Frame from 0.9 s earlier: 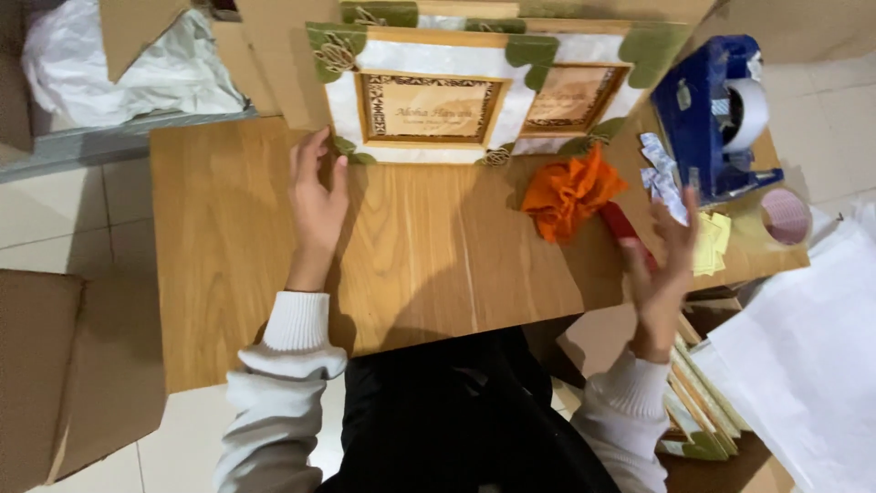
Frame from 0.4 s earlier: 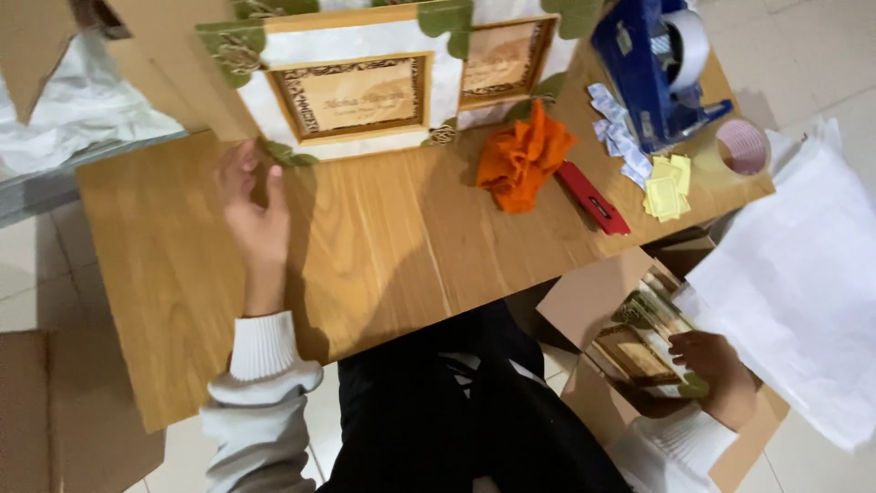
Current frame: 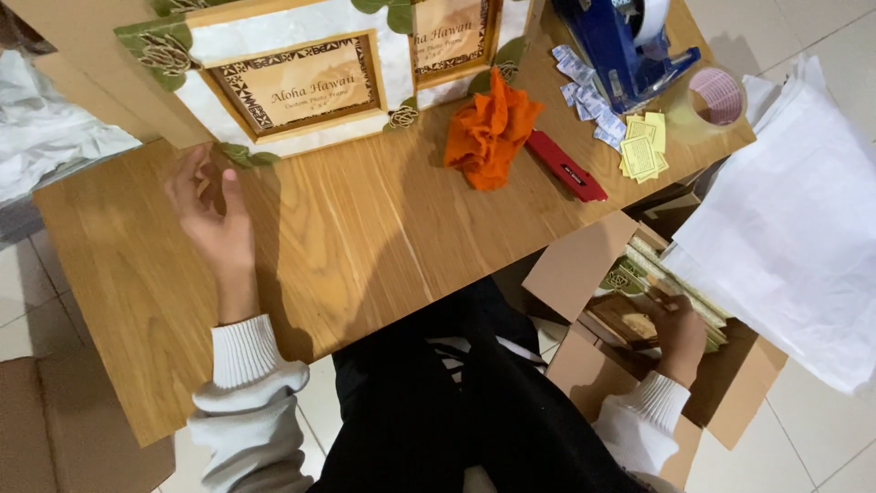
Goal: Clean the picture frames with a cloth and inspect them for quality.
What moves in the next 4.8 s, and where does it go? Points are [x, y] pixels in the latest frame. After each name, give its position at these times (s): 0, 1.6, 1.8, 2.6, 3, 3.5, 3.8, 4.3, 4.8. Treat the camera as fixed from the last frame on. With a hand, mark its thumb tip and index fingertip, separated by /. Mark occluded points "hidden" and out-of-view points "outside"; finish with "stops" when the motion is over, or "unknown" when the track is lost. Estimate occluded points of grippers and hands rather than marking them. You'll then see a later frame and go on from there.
white picture frame with green leaf corners: [630, 318] [499, 250] [382, 270] [302, 221] [289, 202] [319, 250] [308, 253] [343, 247] [347, 249]
orange cloth: [489, 131] [489, 131] [489, 131] [489, 131] [489, 131] [489, 131] [489, 131] [478, 118] [461, 124]
left hand: [229, 170]/[200, 149] [200, 183]/[195, 166] [208, 184]/[223, 163] [231, 179]/[233, 164] [180, 181]/[236, 140] [252, 187]/[268, 166] [264, 193]/[261, 178] [274, 204]/[262, 186] [276, 206]/[262, 186]
right hand: [640, 300]/[667, 304] [575, 275]/[577, 262] [482, 210]/[476, 213] [468, 179]/[439, 220] [476, 173]/[448, 167] [468, 152]/[464, 154] [459, 162]/[463, 187] [460, 153]/[453, 127] [477, 150]/[453, 121]

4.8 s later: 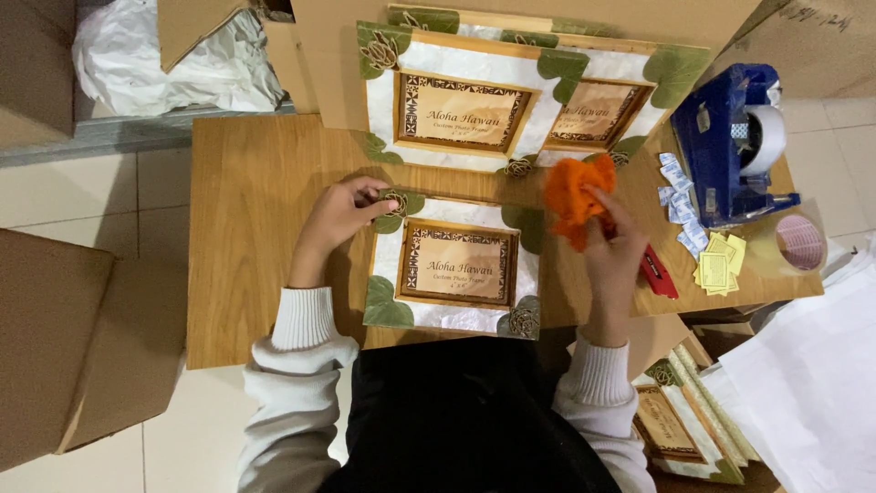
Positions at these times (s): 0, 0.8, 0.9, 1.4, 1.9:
orange cloth: [579, 196] [478, 204] [509, 210] [439, 188] [524, 212]
right hand: [587, 222]/[579, 192] [478, 233]/[448, 208] [504, 236]/[480, 210] [456, 222]/[413, 190] [516, 236]/[494, 212]

